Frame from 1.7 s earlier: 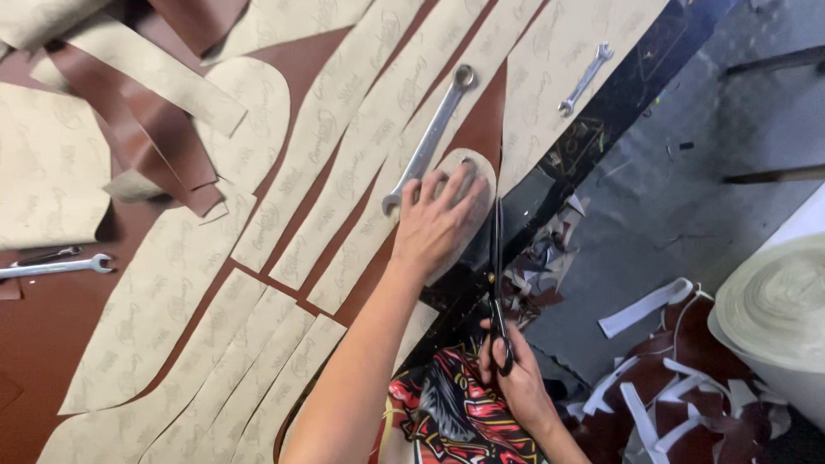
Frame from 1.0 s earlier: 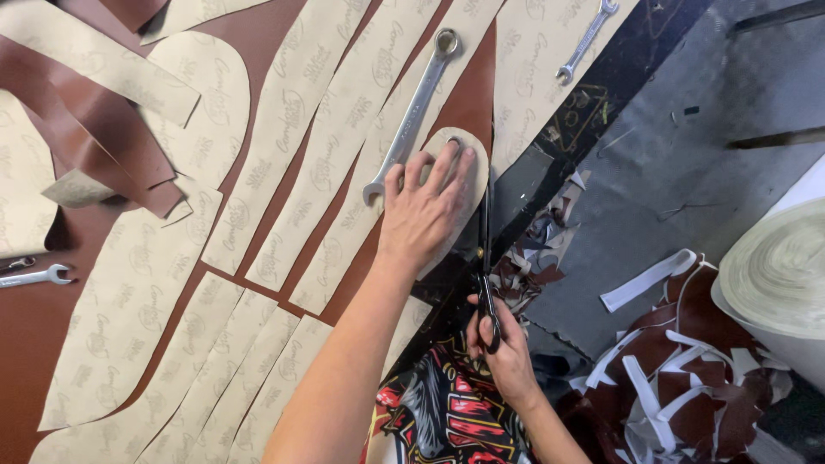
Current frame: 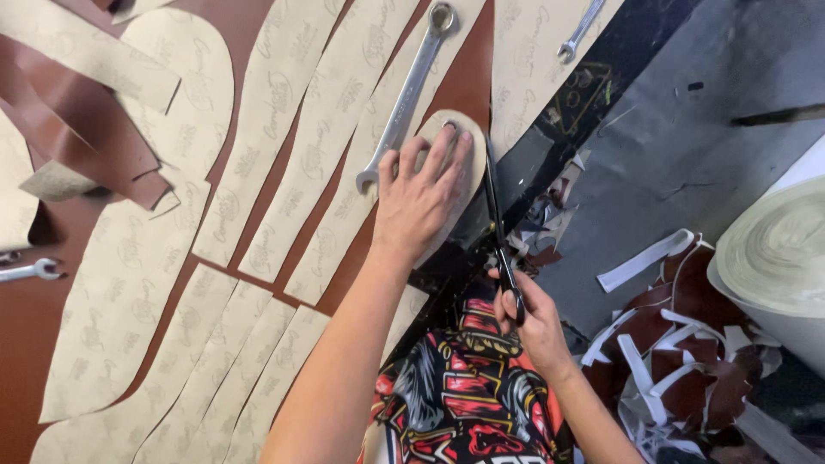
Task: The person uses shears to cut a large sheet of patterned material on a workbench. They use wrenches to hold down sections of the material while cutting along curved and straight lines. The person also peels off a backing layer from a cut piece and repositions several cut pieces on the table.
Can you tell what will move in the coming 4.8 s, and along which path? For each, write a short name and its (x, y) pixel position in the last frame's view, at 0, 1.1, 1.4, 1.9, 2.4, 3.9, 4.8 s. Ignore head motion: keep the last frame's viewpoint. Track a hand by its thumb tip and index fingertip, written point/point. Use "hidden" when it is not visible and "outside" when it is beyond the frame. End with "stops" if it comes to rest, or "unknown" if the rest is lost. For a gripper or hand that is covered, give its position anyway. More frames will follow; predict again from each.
black shears: (500, 235) (564, 198) (587, 185) (604, 142) (615, 108) outside outside
left hand: (456, 182)/(465, 134) (476, 173)/(487, 122) (478, 161)/(491, 113) (483, 160)/(478, 118) (488, 160)/(480, 122) (501, 143)/(489, 110) (520, 109)/(455, 102)
right hand: (504, 294)/(491, 276) (599, 256)/(577, 238) (633, 238)/(605, 221) (665, 183)/(629, 171) (695, 130)/(656, 130) outside outside

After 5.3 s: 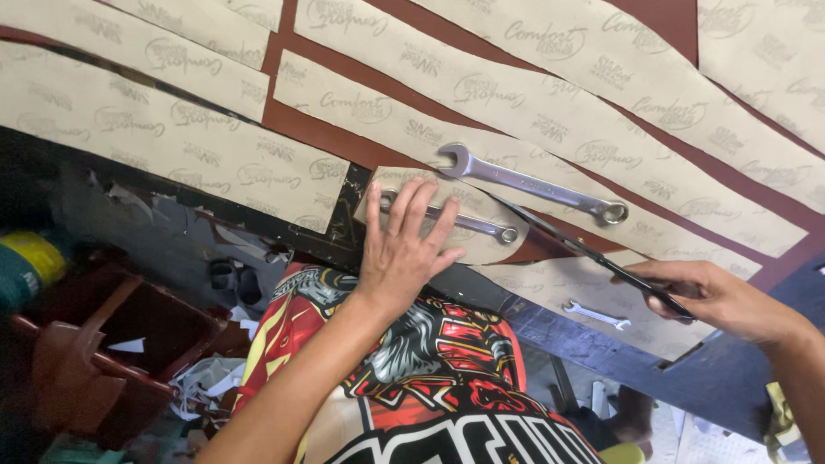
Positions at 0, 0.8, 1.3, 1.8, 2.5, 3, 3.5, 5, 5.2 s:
black shears: (590, 255) (579, 232) (570, 222) (572, 206) (567, 196) (554, 186) (579, 203) (386, 272) (386, 271)
left hand: (460, 253)/(452, 201) (460, 252)/(444, 204) (461, 254)/(442, 207) (463, 257)/(445, 210) (458, 262)/(436, 219) (447, 254)/(432, 223) (429, 255)/(427, 221) (455, 169)/(475, 169) (445, 171)/(471, 168)
right hand: (645, 297)/(624, 273) (639, 272)/(619, 253) (636, 256)/(606, 239) (646, 237)/(609, 218) (648, 223)/(608, 202) (663, 204)/(589, 188) (684, 236)/(634, 210) (369, 335)/(363, 306) (369, 331)/(365, 302)

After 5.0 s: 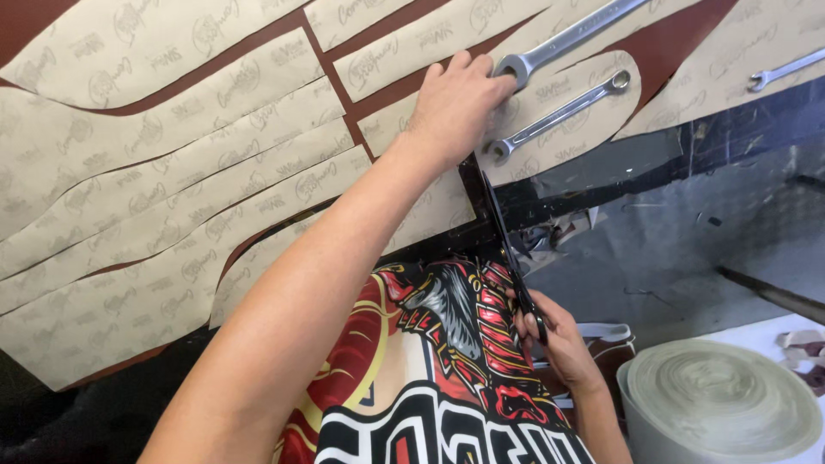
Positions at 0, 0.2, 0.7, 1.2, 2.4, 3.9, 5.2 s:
black shears: (508, 251) (508, 251) (504, 251) (504, 249) (497, 236) (554, 279) (621, 186)
left hand: (486, 113)/(504, 98) (480, 123)/(499, 101) (481, 126)/(497, 100) (480, 127)/(494, 103) (481, 118)/(496, 109) (490, 166)/(499, 139) (479, 166)/(500, 132)
right hand: (526, 318)/(509, 296) (523, 313)/(509, 291) (520, 314)/(505, 293) (521, 316)/(504, 293) (510, 292)/(496, 271) (597, 334)/(575, 311) (681, 193)/(656, 183)

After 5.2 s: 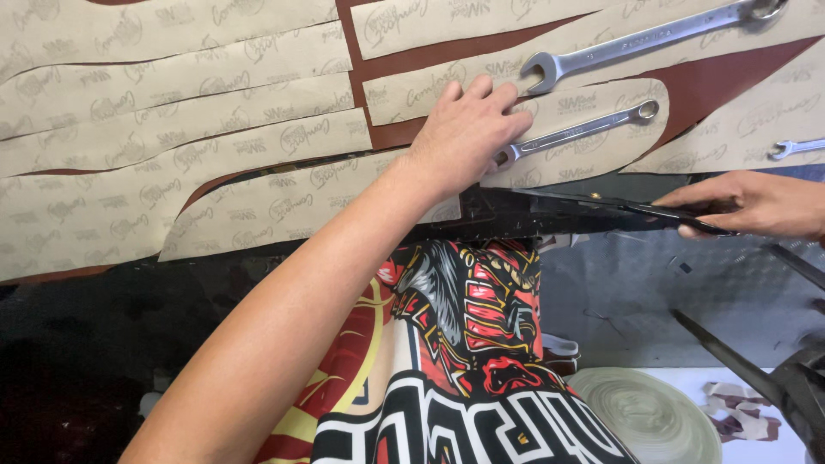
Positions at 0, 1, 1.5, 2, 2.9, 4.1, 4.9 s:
black shears: (625, 209) (592, 221) (542, 285) (547, 349) outside outside outside
large silver wrench: (651, 39) (651, 39) (651, 39) (651, 39) outside outside outside
medium silver wrench: (577, 131) (577, 131) (577, 131) (565, 110) outside outside outside
small silver wrench: (802, 147) (802, 147) (802, 147) (802, 147) (802, 147) (802, 147) (817, 49)
left hand: (487, 165)/(516, 133) (485, 166)/(510, 133) (501, 150)/(521, 125) (516, 114)/(518, 110) outside (590, 8)/outside (377, 87)/(370, 53)
right hand: (683, 228)/(660, 212) (646, 245)/(620, 221) (593, 332)/(571, 311) (552, 379)/(542, 352) outside outside outside

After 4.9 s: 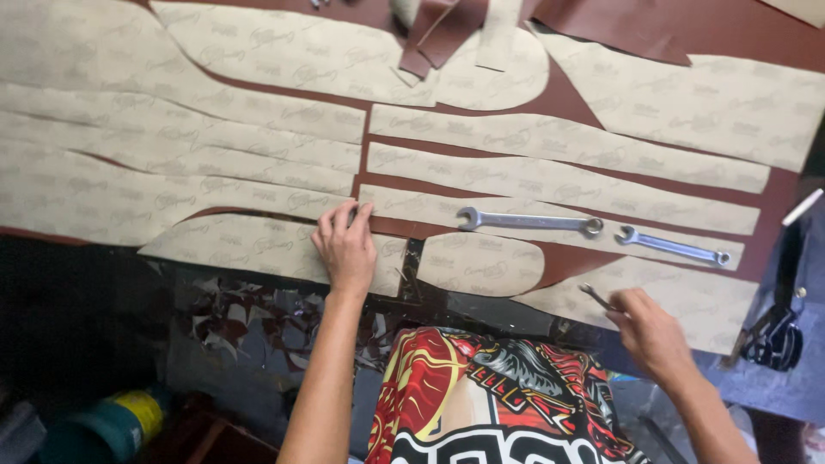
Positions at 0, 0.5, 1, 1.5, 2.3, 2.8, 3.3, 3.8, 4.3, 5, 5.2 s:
small silver wrench: (601, 300) (398, 199) stops
white marking pencil: (802, 206) (802, 206) (802, 206) (802, 206) (797, 244) (732, 354) (729, 354) outside (754, 369) (678, 350) (680, 347)
tapered beige and brown cut piece: (664, 299) (664, 299) (664, 299) (664, 299) (664, 299) (646, 340) (649, 344) (742, 296) (707, 279) (712, 279) (784, 281)
left hand: (366, 227)/(370, 206) (341, 223)/(343, 203) (439, 260)/(451, 239) (552, 301)/(580, 274) (564, 319)/(572, 310) (574, 337)/(575, 308) (573, 340)/(575, 315) (623, 358)/(609, 325) (657, 369)/(659, 351) (548, 285)/(549, 279) (598, 302)/(603, 288)
right hand: (611, 313)/(611, 302) (401, 195)/(392, 189) (585, 276)/(601, 242) (697, 338)/(727, 323) (795, 254)/(801, 238) (712, 349)/(741, 327) (714, 351)/(724, 342) outside (734, 355)/(732, 348) (670, 354)/(668, 336) (669, 352)/(671, 334)

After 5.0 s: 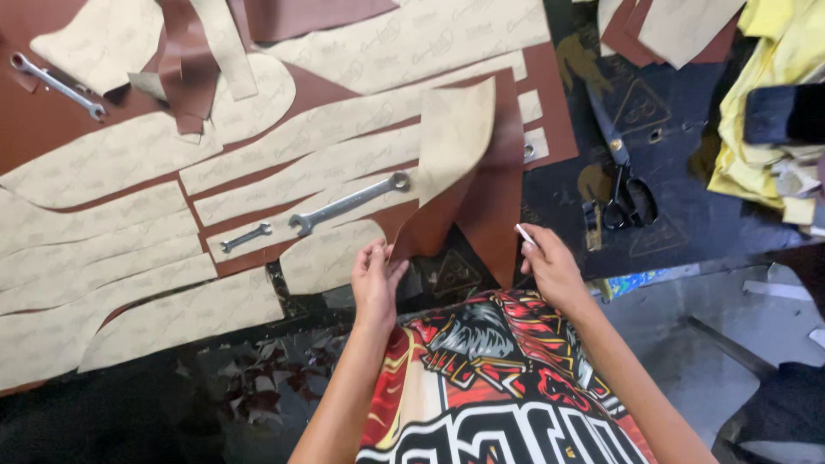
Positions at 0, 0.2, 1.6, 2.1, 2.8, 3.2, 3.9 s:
black shears: (620, 157) (620, 157) (620, 157) (620, 157) (620, 157) (620, 157) (623, 178)
white marking pencil: (526, 236) (520, 234) (509, 241) (536, 283) (544, 252) (550, 229) (567, 222)
tapered beige and brown cut piece: (467, 168) (477, 144) stops
left hand: (376, 246)/(381, 239) (401, 242)/(398, 227) (479, 252)/(504, 205) (502, 257)/(514, 229) (524, 280)/(544, 261) (532, 246)/(527, 236) (566, 225)/(564, 191)
right hand: (522, 244)/(518, 227) (514, 244)/(515, 225) (510, 254)/(508, 245) (548, 283)/(529, 286) (556, 256)/(536, 251) (570, 228)/(553, 228) (601, 126)/(644, 95)

